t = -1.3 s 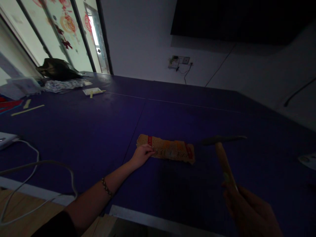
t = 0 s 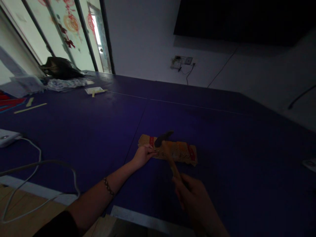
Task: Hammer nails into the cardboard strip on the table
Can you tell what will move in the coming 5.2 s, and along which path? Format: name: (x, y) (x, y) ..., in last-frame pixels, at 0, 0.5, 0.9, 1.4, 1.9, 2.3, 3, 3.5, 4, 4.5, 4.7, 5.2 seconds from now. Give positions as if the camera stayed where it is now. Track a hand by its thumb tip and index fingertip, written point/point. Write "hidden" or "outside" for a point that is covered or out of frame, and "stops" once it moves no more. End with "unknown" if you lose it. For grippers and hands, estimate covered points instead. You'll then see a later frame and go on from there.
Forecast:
wooden-handled hammer: (174, 169) (167, 169) (167, 169) (222, 162) (243, 169) (237, 170) (235, 170) (235, 171) (235, 172) (240, 178) stops
left hand: (157, 154)/(157, 157) (157, 154)/(158, 158) (157, 154)/(157, 157) (156, 156)/(157, 153) (152, 149)/(147, 133) (146, 153)/(146, 146) (157, 154)/(155, 155) (157, 155)/(155, 154) (155, 159)/(156, 144) (132, 132)/(141, 134) stops
right hand: (173, 178)/(176, 193) (166, 180)/(169, 194) (166, 181)/(167, 194) (217, 173)/(220, 173) (236, 169)/(240, 177) (232, 168)/(236, 176) (229, 169)/(233, 176) (229, 169)/(233, 176) (226, 168)/(236, 175) (213, 147)/(206, 148) (215, 150)/(207, 150) (222, 149)/(210, 150)

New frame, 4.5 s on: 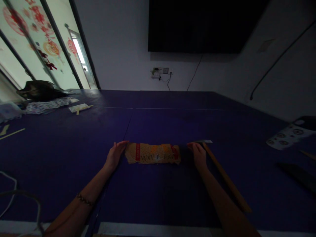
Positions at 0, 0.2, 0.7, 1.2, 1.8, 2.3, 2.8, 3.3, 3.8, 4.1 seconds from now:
right hand: (193, 143)/(189, 145) (196, 145)/(190, 147) (201, 144)/(193, 146) (200, 143)/(192, 146) (198, 143)/(192, 146) stops

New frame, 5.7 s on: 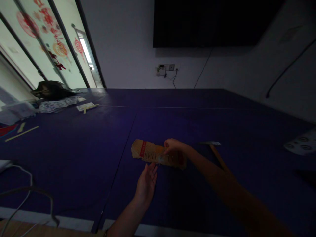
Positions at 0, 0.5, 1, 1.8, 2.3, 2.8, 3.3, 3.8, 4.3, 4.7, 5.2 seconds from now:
wooden-handled hammer: (224, 165) (224, 165) (224, 165) (224, 165) (229, 173) (224, 161) (221, 159) stops
brown cardboard strip with red print: (159, 155) (164, 156) (181, 166) (198, 171) (203, 174) (203, 174) (205, 173) (204, 168) stops
left hand: (147, 166)/(154, 163) (148, 158)/(156, 158) (162, 156)/(172, 163) (180, 161)/(191, 170) (181, 161)/(192, 170) (177, 159)/(188, 168) (180, 159)/(189, 167) (188, 156)/(193, 161) (196, 145)/(196, 145) (195, 145)/(195, 146) (193, 145)/(187, 144)
right hand: (164, 150)/(164, 148) (168, 158)/(172, 155) (187, 168)/(191, 169) (204, 176)/(209, 178) (219, 166)/(222, 167) (214, 154)/(217, 153) (207, 175)/(209, 175) (208, 170)/(210, 169) stops

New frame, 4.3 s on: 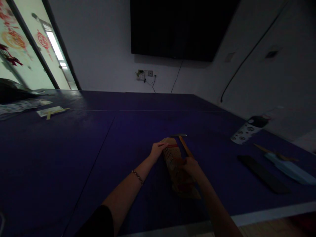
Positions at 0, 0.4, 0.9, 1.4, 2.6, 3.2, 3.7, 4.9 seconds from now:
left hand: (169, 144)/(170, 145) (169, 145)/(169, 146) (168, 144)/(163, 145) (163, 142)/(164, 143) unknown
right hand: (180, 167)/(183, 165) (180, 167)/(182, 165) (181, 167)/(182, 166) (181, 168)/(183, 166) (181, 167)/(182, 166) (184, 163)/(185, 161) (123, 172)/(122, 180) (125, 180)/(122, 177)

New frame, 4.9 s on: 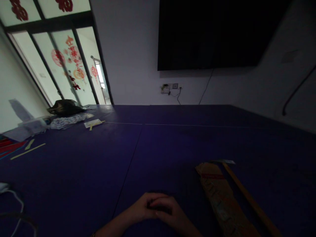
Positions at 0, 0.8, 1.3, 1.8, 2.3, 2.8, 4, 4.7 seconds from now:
left hand: (163, 219)/(169, 200) (162, 215)/(169, 197) (161, 212)/(170, 198) stops
right hand: (156, 213)/(152, 208) (156, 210)/(149, 203) (155, 208)/(150, 201) stops

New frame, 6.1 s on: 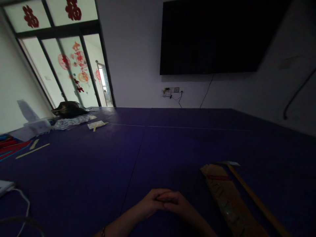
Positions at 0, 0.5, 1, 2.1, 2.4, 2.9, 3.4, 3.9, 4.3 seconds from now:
right hand: (163, 206)/(157, 203) (163, 207)/(157, 203) (163, 207)/(158, 203) (164, 208)/(158, 203) (164, 208)/(158, 203) (164, 207)/(158, 203) (164, 208)/(158, 203) (165, 215)/(158, 204) (164, 222)/(159, 199)

